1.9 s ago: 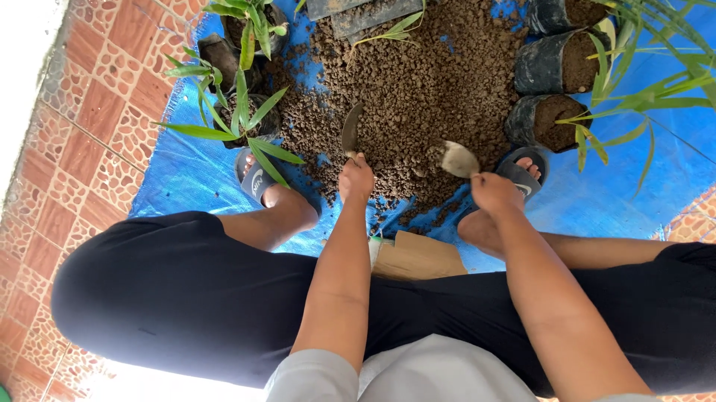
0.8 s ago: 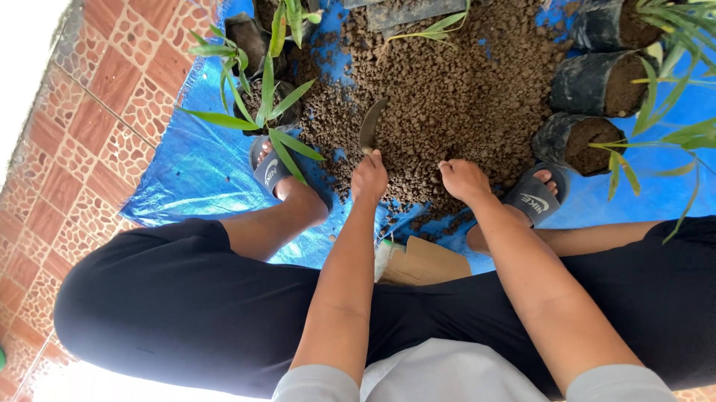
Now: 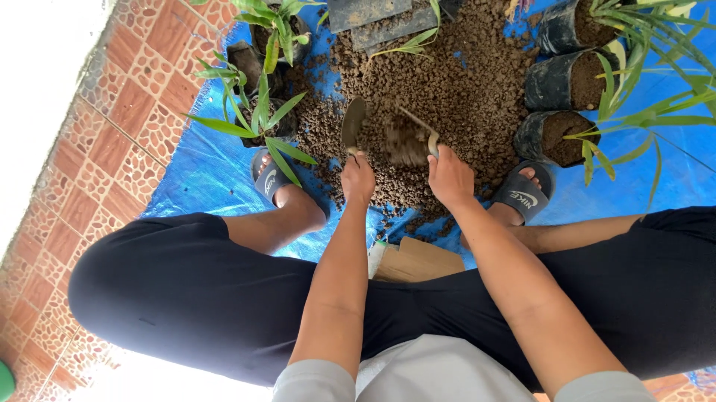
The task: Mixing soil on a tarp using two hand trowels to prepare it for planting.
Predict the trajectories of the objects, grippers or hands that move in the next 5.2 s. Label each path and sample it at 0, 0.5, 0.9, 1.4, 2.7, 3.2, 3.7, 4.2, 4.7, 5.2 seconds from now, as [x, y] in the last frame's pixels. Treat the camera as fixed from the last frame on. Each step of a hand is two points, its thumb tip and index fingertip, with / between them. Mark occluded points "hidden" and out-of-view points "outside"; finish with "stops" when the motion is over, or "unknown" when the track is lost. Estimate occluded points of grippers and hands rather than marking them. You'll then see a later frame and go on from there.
dark-bladed hand trowel: [352, 125] [359, 108] [375, 137] [369, 103] [364, 104] [366, 101] [377, 128] [361, 99] [376, 131] [346, 117]
light-bladed hand trowel: [421, 125] [415, 133] [441, 114] [423, 136] [453, 96] [434, 112] [442, 93] [422, 138] [423, 117] [425, 122]
left hand: [360, 155]/[358, 160] [364, 144]/[358, 147] [373, 163]/[367, 171] [374, 136]/[361, 136] [369, 136]/[356, 136] [369, 131]/[360, 136] [375, 156]/[367, 164] [365, 132]/[362, 136] [374, 155]/[367, 164] [352, 142]/[353, 152]
right hand: [434, 157]/[442, 151] [428, 163]/[431, 164] [437, 145]/[444, 141] [431, 167]/[435, 172] [454, 139]/[449, 142] [438, 152]/[439, 154] [441, 137]/[436, 145] [425, 169]/[432, 173] [426, 157]/[436, 153] [436, 155]/[442, 159]

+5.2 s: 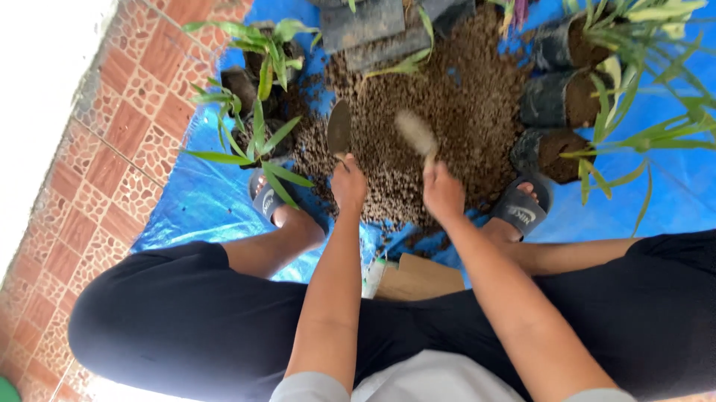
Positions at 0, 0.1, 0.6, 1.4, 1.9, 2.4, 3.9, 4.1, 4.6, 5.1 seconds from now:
dark-bladed hand trowel: [339, 132] [341, 139] [344, 145] [344, 141] [339, 140] [347, 123] [354, 72] [350, 73] [360, 137] [308, 153]
light-bladed hand trowel: [417, 134] [452, 109] [461, 88] [445, 148] [435, 116] [430, 97] [455, 114] [423, 141] [417, 145] [400, 146]
left hand: [346, 157]/[347, 166] [349, 167]/[347, 171] [350, 167]/[353, 180] [350, 164]/[354, 175] [347, 162]/[349, 171] [355, 151]/[349, 156] [366, 113]/[376, 118] [366, 114]/[364, 107] [362, 165]/[360, 175] [318, 175]/[325, 183]
right hand: [429, 167]/[436, 170] [454, 145]/[450, 154] [475, 113]/[470, 131] [449, 150]/[455, 154] [456, 144]/[453, 148] [439, 137]/[445, 134] [443, 153]/[439, 156] [427, 170]/[426, 178] [422, 175]/[423, 179] [411, 177]/[416, 181]

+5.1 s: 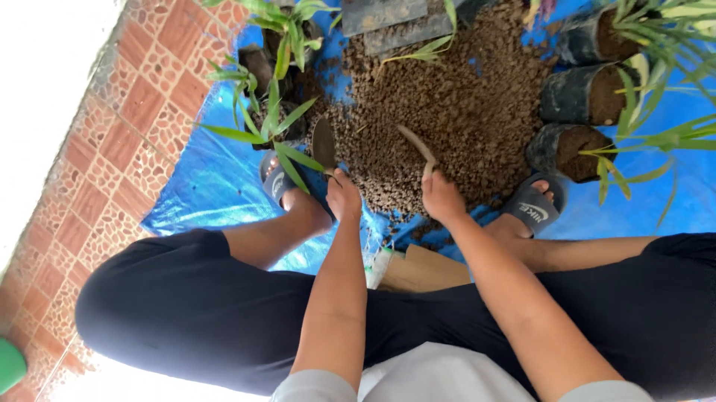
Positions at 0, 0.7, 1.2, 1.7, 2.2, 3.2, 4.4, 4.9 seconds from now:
dark-bladed hand trowel: [324, 147] [337, 201] [348, 193] [358, 185] [374, 176] [389, 132] [376, 165] [375, 161]
light-bladed hand trowel: [418, 146] [451, 125] [449, 129] [448, 134] [442, 135] [463, 111] [479, 133] [510, 153]
left hand: [333, 171]/[339, 178] [338, 220]/[334, 229] [348, 210]/[345, 221] [370, 191]/[366, 204] [383, 181]/[380, 193] [380, 163]/[372, 162] [380, 179]/[373, 183] [383, 178]/[376, 183]
right hand: [428, 179]/[432, 184] [455, 155]/[453, 162] [452, 160]/[457, 162] [455, 165]/[449, 177] [454, 169]/[448, 180] [466, 148]/[454, 158] [484, 170]/[476, 178] [511, 185]/[500, 188]

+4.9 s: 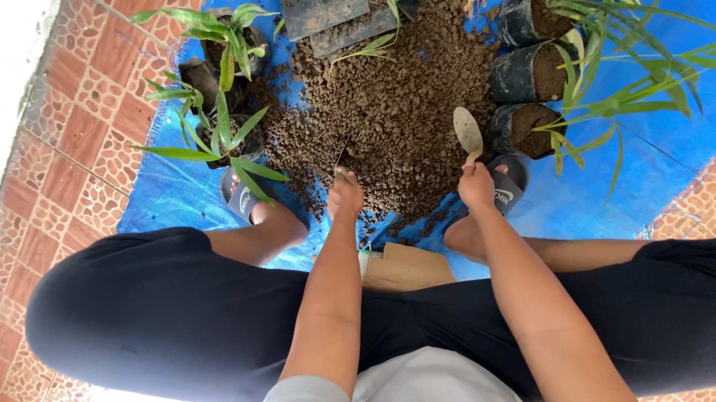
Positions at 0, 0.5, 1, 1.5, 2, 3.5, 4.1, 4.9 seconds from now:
dark-bladed hand trowel: [340, 160] [343, 162] [345, 167] [346, 166] [346, 159] [352, 103] [332, 75] [329, 26]
light-bladed hand trowel: [468, 134] [492, 108] [499, 101] [460, 111] [475, 103] [407, 107] [420, 81] [420, 101]
left hand: [350, 175]/[344, 182] [349, 176]/[344, 184] [352, 179]/[349, 190] [354, 179]/[350, 190] [351, 175]/[342, 183] [356, 133]/[345, 138] [346, 114]/[342, 114] [340, 69]/[339, 75]
right hand: [472, 165]/[464, 169] [480, 135]/[486, 140] [486, 129]/[484, 138] [458, 137]/[454, 150] [477, 126]/[464, 143] [419, 140]/[429, 138] [430, 122]/[426, 130] [419, 124]/[415, 141]

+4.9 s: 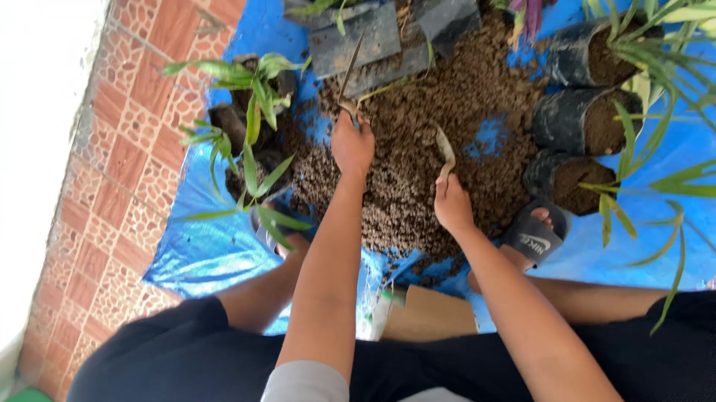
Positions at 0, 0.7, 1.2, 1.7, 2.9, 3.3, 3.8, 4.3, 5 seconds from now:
dark-bladed hand trowel: [350, 76] outside [250, 3] [334, 164] [357, 162] [367, 159] [361, 156] [338, 125] [369, 173]
light-bladed hand trowel: [445, 152] [433, 150] [434, 139] [493, 142] [439, 128] [426, 123] [423, 132] [413, 134] [413, 162]
loose thin-stemmed green seedling: [394, 84] [370, 1] hidden hidden hidden hidden hidden hidden hidden
left hand: [361, 119]/[359, 125] [332, 31]/[329, 28] [289, 53]/[290, 73] [339, 194]/[332, 191] [363, 170]/[361, 183] [369, 166]/[367, 170] [368, 181]/[361, 181] [358, 156]/[355, 153] [369, 199]/[363, 198]
right hand: [443, 178]/[438, 192] [431, 181]/[431, 191] [441, 169]/[441, 173] [500, 176]/[494, 182] [454, 147]/[461, 158] [439, 157]/[443, 159] [427, 176]/[436, 169] [415, 178]/[426, 165] [418, 200]/[424, 201]

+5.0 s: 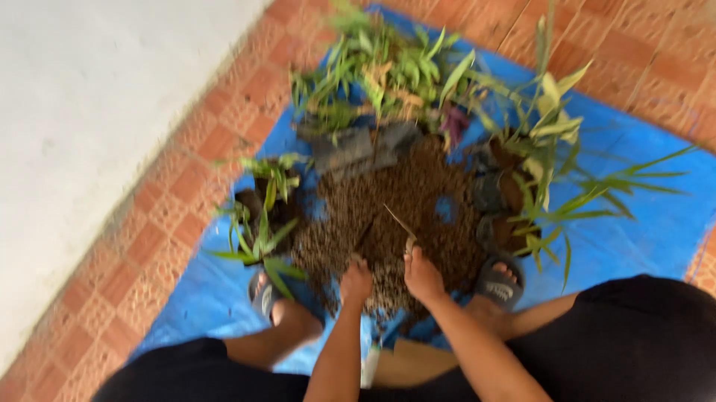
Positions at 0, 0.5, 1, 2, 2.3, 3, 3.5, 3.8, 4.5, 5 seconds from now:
dark-bladed hand trowel: [362, 241] [352, 207] [358, 218] [351, 208] [384, 235] [367, 230] [329, 166] [363, 235] [340, 199] [370, 223]
light-bladed hand trowel: [402, 226] [403, 237] [403, 252] [402, 239] [426, 196] [426, 196] [405, 204] [433, 188] [395, 205] [433, 158]
left hand: [363, 263]/[357, 265] [360, 234]/[357, 231] [365, 242]/[358, 247] [356, 226]/[368, 236] [382, 255]/[375, 265] [367, 247]/[360, 256] [340, 197]/[339, 185] [366, 252]/[365, 265] [345, 223]/[348, 230] [371, 240]/[369, 256]
right hand: [408, 256]/[413, 260] [411, 264]/[415, 272] [410, 281]/[416, 289] [413, 263]/[422, 266] [426, 230]/[422, 230] [420, 229]/[421, 228] [412, 234]/[408, 240] [423, 219]/[418, 216] [404, 226]/[413, 228] [432, 195]/[425, 193]

